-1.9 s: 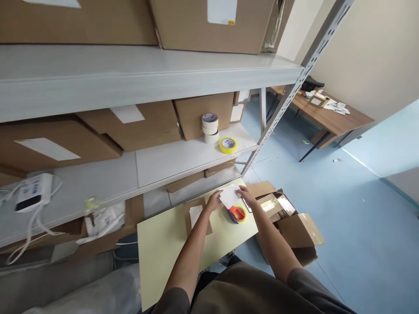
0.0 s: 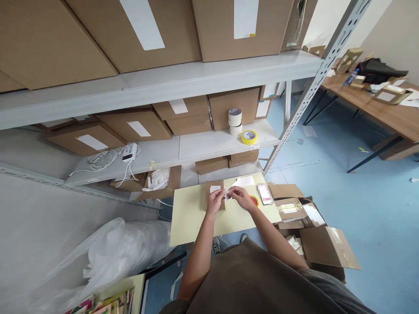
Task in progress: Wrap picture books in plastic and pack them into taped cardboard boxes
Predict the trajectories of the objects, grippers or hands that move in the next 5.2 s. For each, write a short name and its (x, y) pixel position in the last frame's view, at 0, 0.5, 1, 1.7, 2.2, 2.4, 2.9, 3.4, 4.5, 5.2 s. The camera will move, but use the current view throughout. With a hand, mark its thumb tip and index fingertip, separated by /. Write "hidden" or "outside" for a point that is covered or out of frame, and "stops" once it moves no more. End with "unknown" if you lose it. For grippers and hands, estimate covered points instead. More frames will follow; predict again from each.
white adhesive label: (223, 193) (231, 187) (215, 185) (167, 196) (136, 205) (144, 200) (192, 187) (211, 193) (214, 195) hidden
white label backing paper: hidden hidden (228, 188) (180, 185) hidden hidden hidden hidden hidden hidden
left hand: (225, 190)/(227, 191) (227, 190)/(229, 193) (209, 185)/(211, 188) (163, 201)/(165, 201) (133, 215)/(138, 215) (145, 208)/(148, 209) (194, 199)/(190, 193) (208, 200)/(205, 199) (216, 200)/(214, 191) (203, 200)/(200, 192)
right hand: (229, 193)/(229, 195) (240, 188)/(241, 192) (234, 189)/(239, 191) (179, 188)/(185, 188) (158, 182)/(163, 181) (161, 188)/(166, 193) (192, 193)/(195, 196) (214, 200)/(219, 192) (227, 201)/(228, 198) (209, 201)/(211, 195)

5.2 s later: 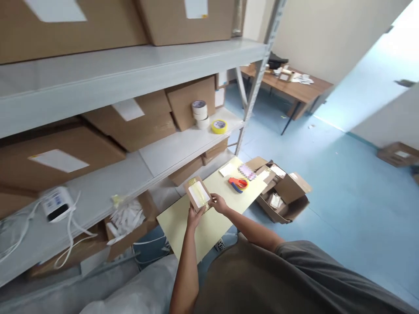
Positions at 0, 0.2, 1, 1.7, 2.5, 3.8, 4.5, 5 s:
small taped cardboard box: (198, 194) (211, 182) (301, 192) (290, 208) (290, 208) (290, 208) hidden hidden
orange and blue tape dispenser: (238, 184) (238, 184) (238, 184) (238, 184) (238, 184) hidden (227, 174) (217, 183)
right hand: (209, 204)/(208, 197) (223, 195)/(224, 187) (323, 199)/(325, 197) (333, 184)/(336, 180) (238, 172)/(236, 164) unknown

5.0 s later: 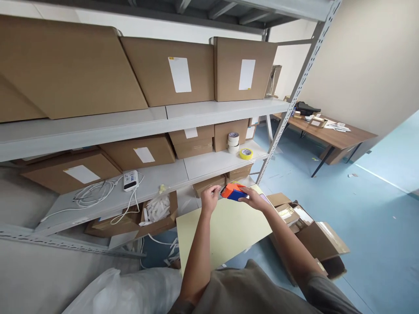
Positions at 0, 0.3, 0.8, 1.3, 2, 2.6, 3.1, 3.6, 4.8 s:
orange and blue tape dispenser: (234, 192) (230, 192) (228, 183) (221, 159) stops
small peach picture book: hidden hidden hidden hidden outside outside outside outside (220, 213)
left hand: (219, 186)/(222, 188) (212, 189)/(215, 188) (209, 185)/(204, 179) (206, 188)/(199, 182) (204, 212)/(201, 206) (184, 304)/(177, 292) outside unknown
right hand: (238, 198)/(235, 189) (235, 199)/(231, 190) (234, 188)/(230, 180) (225, 164)/(221, 159) (214, 180)/(208, 174) (197, 257)/(187, 251) outside outside (230, 214)/(225, 207)

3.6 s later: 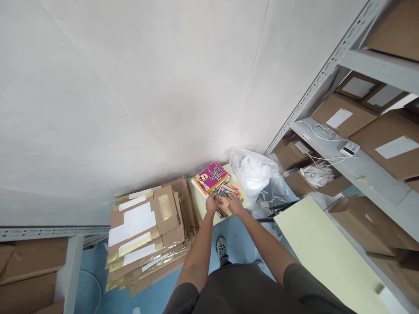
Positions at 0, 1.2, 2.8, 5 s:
small peach picture book: (224, 201) (390, 254) outside (306, 201)
right hand: (230, 207)/(225, 197) (413, 279)/(407, 267) outside (370, 243)/(370, 238)

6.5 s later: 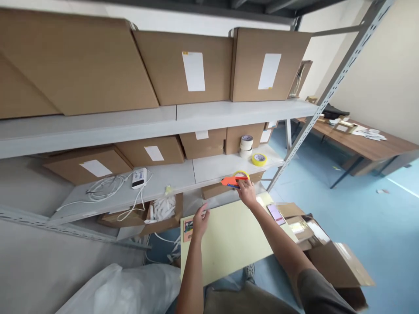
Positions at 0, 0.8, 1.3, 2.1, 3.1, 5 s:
orange and blue tape dispenser: (235, 181) (266, 228) (272, 230) stops
left hand: (209, 209)/(208, 205) (230, 234)/(228, 230) (221, 238)/(218, 232) outside outside (198, 244)/(192, 240)
right hand: (237, 188)/(236, 185) (266, 232)/(266, 231) (247, 220)/(244, 213) outside outside (249, 228)/(248, 230)

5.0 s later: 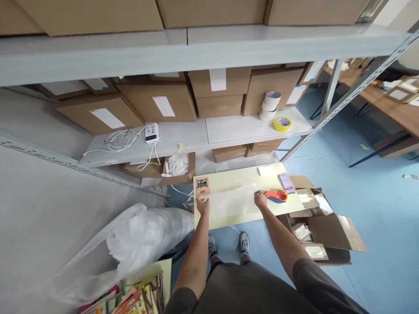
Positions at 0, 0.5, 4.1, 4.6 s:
small peach picture book: (202, 186) (202, 186) (222, 199) (225, 200)
left hand: (207, 199)/(201, 195) (222, 213)/(220, 203) (226, 207)/(229, 204) (222, 212)/(223, 206)
right hand: (256, 191)/(254, 193) (257, 193)/(259, 188) (224, 200)/(226, 204) (233, 197)/(232, 199)

